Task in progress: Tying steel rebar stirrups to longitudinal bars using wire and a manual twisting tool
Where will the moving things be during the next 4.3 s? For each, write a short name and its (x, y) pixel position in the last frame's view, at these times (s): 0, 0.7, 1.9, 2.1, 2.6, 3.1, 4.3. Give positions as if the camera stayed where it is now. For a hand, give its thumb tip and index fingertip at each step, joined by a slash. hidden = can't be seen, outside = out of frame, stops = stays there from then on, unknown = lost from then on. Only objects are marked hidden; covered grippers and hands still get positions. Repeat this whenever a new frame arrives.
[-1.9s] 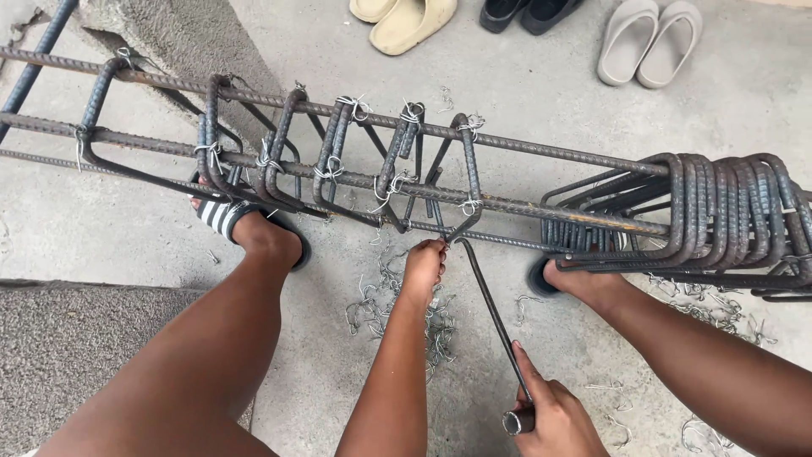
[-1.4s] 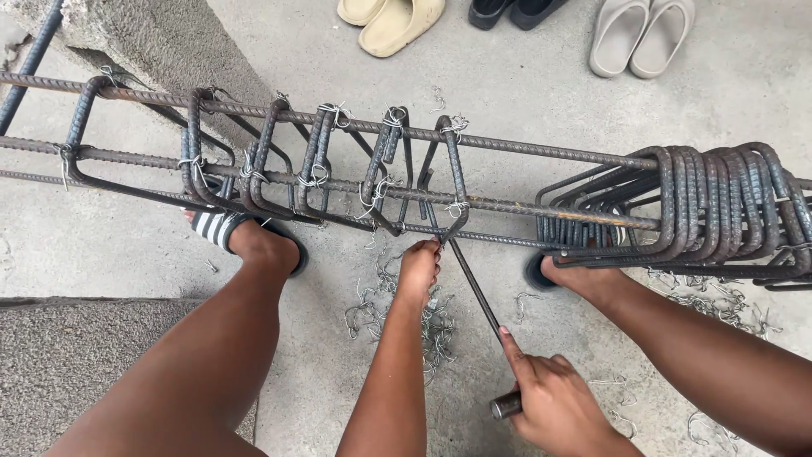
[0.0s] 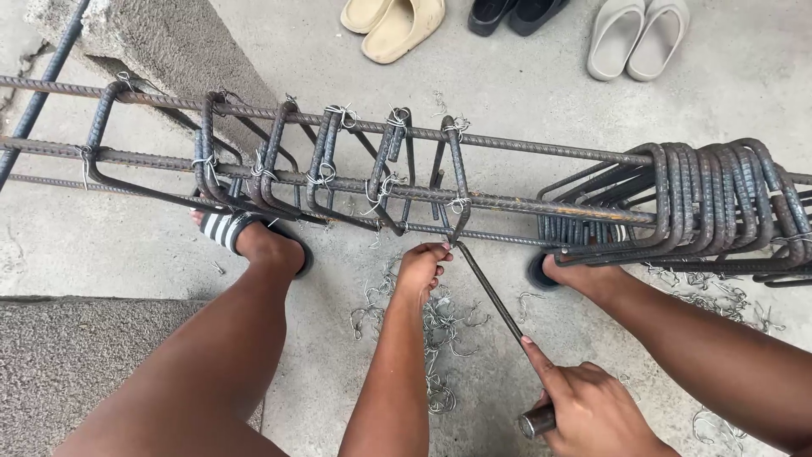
T-handled steel twisting tool: (513, 328) (526, 317) (522, 334) (508, 329) (493, 349) (523, 334) (493, 346)
left hand: (444, 248)/(446, 250) (451, 250)/(463, 266) (481, 260)/(480, 257) (479, 261)/(476, 260) (496, 274)/(495, 271) (490, 262)/(493, 261) (462, 238)/(461, 239)
right hand: (553, 420)/(535, 340) (577, 364)/(538, 321) (532, 384)/(519, 382) (530, 393)/(519, 392) (496, 423)/(489, 418) (537, 391)/(548, 413) (505, 408)/(496, 403)

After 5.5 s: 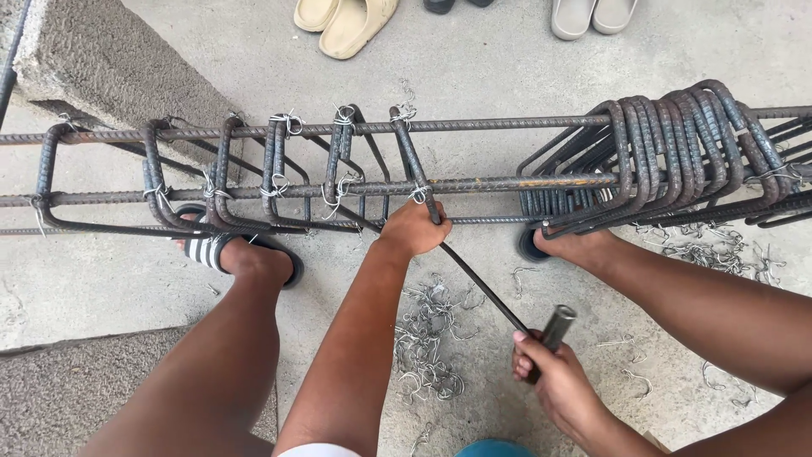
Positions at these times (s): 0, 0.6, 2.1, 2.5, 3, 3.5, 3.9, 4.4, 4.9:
T-handled steel twisting tool: (505, 311) (468, 322) (479, 368) (494, 349) (491, 306) (485, 260) (484, 263) (483, 190) (598, 250)
left hand: (443, 224)/(439, 229) (445, 224)/(440, 227) (440, 230)/(436, 229) (426, 227)/(439, 219) (445, 229)/(438, 218) (438, 233)/(434, 222) (430, 231)/(437, 215) (438, 226)/(440, 219) (443, 233)/(443, 231)
right hand: (520, 343)/(521, 358) (481, 398)/(485, 383) (447, 353)/(458, 365) (507, 362)/(470, 341) (498, 342)/(500, 350) (492, 281)/(488, 307) (487, 274)/(483, 299) (479, 201)/(479, 226) (595, 245)/(558, 210)

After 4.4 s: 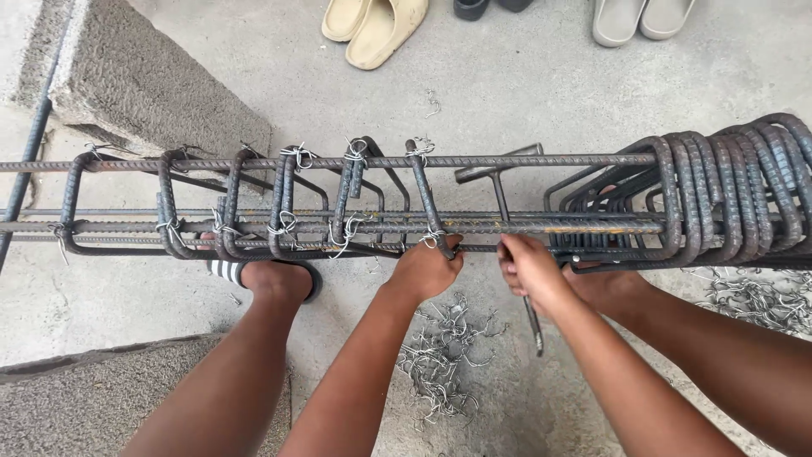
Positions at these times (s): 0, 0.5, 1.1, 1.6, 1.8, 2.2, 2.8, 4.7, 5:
T-handled steel twisting tool: (506, 222) (631, 320) (669, 185) (696, 250) (658, 273) (512, 297) (430, 95) (535, 355) (485, 363)
rectangular rebar stirrup: (428, 201) (413, 212) (412, 214) (408, 217) (406, 216) (401, 212) (391, 222) (404, 217) (432, 207)
left hand: (456, 257)/(459, 248) (461, 263)/(463, 260) (465, 259)/(463, 257) (460, 258)/(461, 254) (459, 257)/(461, 255) (454, 259)/(459, 256) (447, 263)/(454, 267) (427, 283)/(444, 247) (425, 260)/(444, 238)
right hand: (501, 234)/(500, 260) (628, 313)/(586, 267) (720, 219)/(669, 213) (707, 290)/(656, 302) (641, 289)/(603, 326) (530, 314)/(510, 348) (496, 121)/(549, 175) outside (654, 385)/(641, 391)

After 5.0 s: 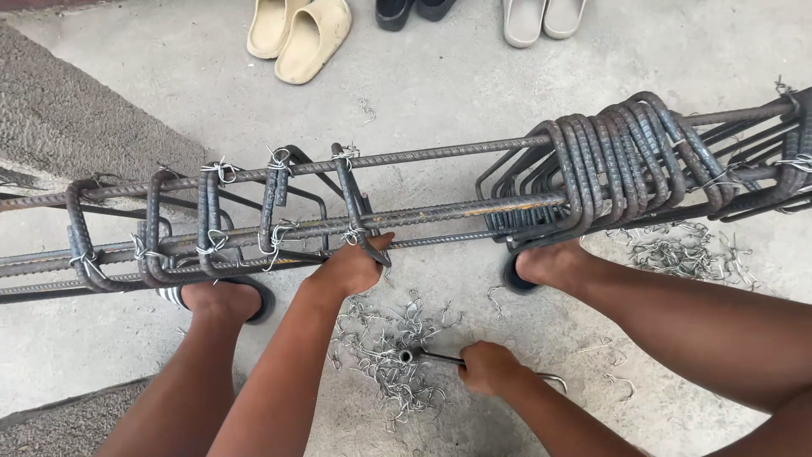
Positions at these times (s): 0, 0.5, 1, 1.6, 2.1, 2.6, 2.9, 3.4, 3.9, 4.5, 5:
short bent tie wire: hidden hidden hidden (379, 263) (382, 270) (379, 270) (372, 272) (364, 286) hidden hidden hidden
left hand: (374, 264)/(391, 241) (376, 268)/(384, 257) (379, 312)/(371, 315) (379, 266)/(386, 267) (374, 266)/(378, 269) (365, 267)/(367, 271) (363, 270)/(365, 273) (347, 279)/(358, 279) (367, 338)/(368, 333) (365, 333)/(370, 331) (370, 340)/(364, 324)
right hand: (598, 355)/(588, 363) (439, 314)/(436, 315) (453, 344)/(448, 347) (450, 331)/(448, 331) (462, 332)/(456, 334) (461, 337)/(456, 337) (463, 337)/(457, 339) (462, 333)/(457, 334) (457, 335)/(453, 335) (461, 324)/(457, 324) (375, 337)/(369, 331)

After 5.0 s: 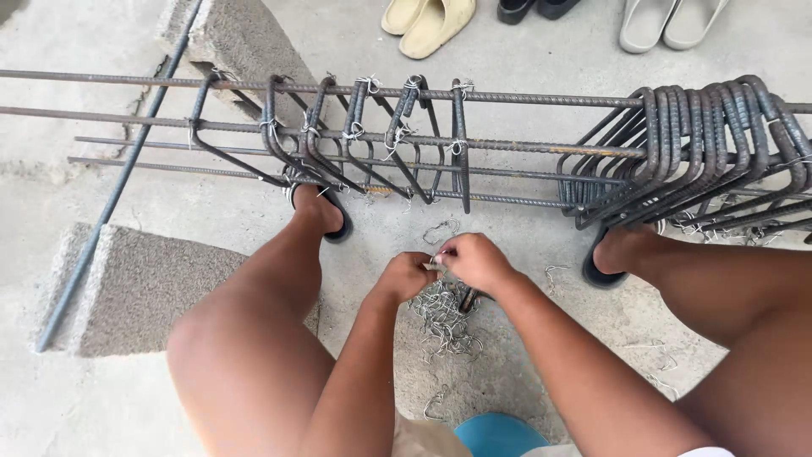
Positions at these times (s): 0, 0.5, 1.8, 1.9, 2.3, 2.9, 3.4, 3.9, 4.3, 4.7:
curled tie wire: (434, 263) (465, 238) hidden hidden hidden hidden hidden hidden hidden hidden
thin silver tie wire: (435, 405) (435, 405) (435, 405) (435, 405) (421, 367) (464, 277) (498, 272) (498, 228) (493, 170) (463, 161)
left hand: (436, 276)/(431, 265) (444, 238)/(444, 250) (415, 269)/(421, 271) (412, 272)/(418, 274) (404, 271)/(410, 276) (447, 258)/(457, 267) (485, 273)/(486, 283) (475, 249)/(466, 250) (472, 223)/(465, 216) (468, 225)/(468, 219)
right hand: (448, 260)/(442, 257) (495, 250)/(487, 244) (427, 364)/(426, 358) (425, 373)/(424, 366) (443, 377)/(447, 374) (475, 273)/(473, 270) (511, 269)/(507, 269) (530, 232)/(532, 240) (520, 190)/(518, 192) (489, 184)/(498, 189)

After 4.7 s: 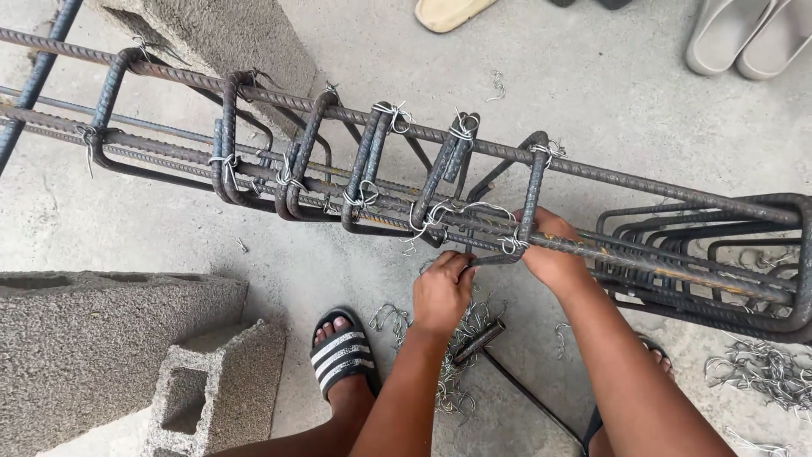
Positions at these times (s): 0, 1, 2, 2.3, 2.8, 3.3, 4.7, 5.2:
T-handled steel twisting tool: (515, 382) (515, 382) (515, 382) (515, 382) (515, 382) (515, 382) (492, 364) (525, 341)
thin silver tie wire: (485, 206) (463, 242) (468, 252) (472, 253) (467, 256) (465, 261) (462, 259) (469, 253)
left hand: (474, 271)/(473, 263) (471, 262)/(457, 254) (465, 265)/(457, 254) (479, 273)/(458, 255) (475, 272)/(458, 258) (463, 268)/(457, 255) (455, 263)/(464, 255) (463, 249)/(471, 262)
right hand: (508, 227)/(514, 229) (488, 234)/(488, 240) (489, 263)/(478, 258) (493, 258)/(492, 259) (474, 265)/(473, 276) (468, 271)/(465, 271) (503, 374)/(504, 358) (531, 355)/(534, 356)

